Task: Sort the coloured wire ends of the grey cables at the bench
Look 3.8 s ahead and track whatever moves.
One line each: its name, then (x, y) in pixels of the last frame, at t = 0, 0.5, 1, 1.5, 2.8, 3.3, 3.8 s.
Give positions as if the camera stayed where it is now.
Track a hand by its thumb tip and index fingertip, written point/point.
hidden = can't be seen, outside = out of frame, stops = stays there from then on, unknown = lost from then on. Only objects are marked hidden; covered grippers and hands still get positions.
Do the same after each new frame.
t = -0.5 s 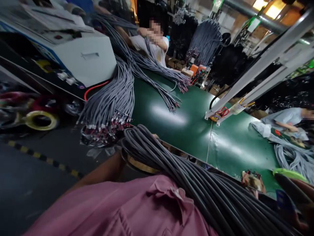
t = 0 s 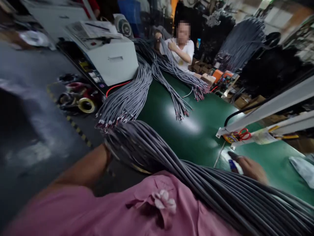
long bundle of grey cables: hidden (197, 140) (201, 145) (201, 145) (214, 154) (220, 156) (198, 141)

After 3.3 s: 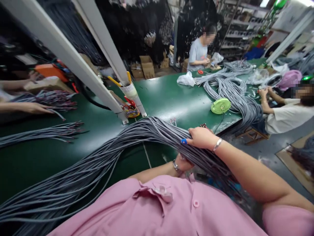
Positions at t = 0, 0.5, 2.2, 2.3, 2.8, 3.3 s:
long bundle of grey cables: (128, 136) (114, 146) (135, 129) (136, 129) (135, 127) (146, 133)
left hand: (195, 153)/(201, 153) (177, 107)/(179, 107) (138, 141)/(141, 141) (143, 143)/(143, 144) (141, 119)/(137, 115) (147, 130)/(145, 127)
right hand: (182, 141)/(190, 136) (184, 105)/(183, 98) (169, 105)/(170, 103) (163, 109)/(162, 106) (162, 121)/(163, 118) (167, 121)/(169, 121)

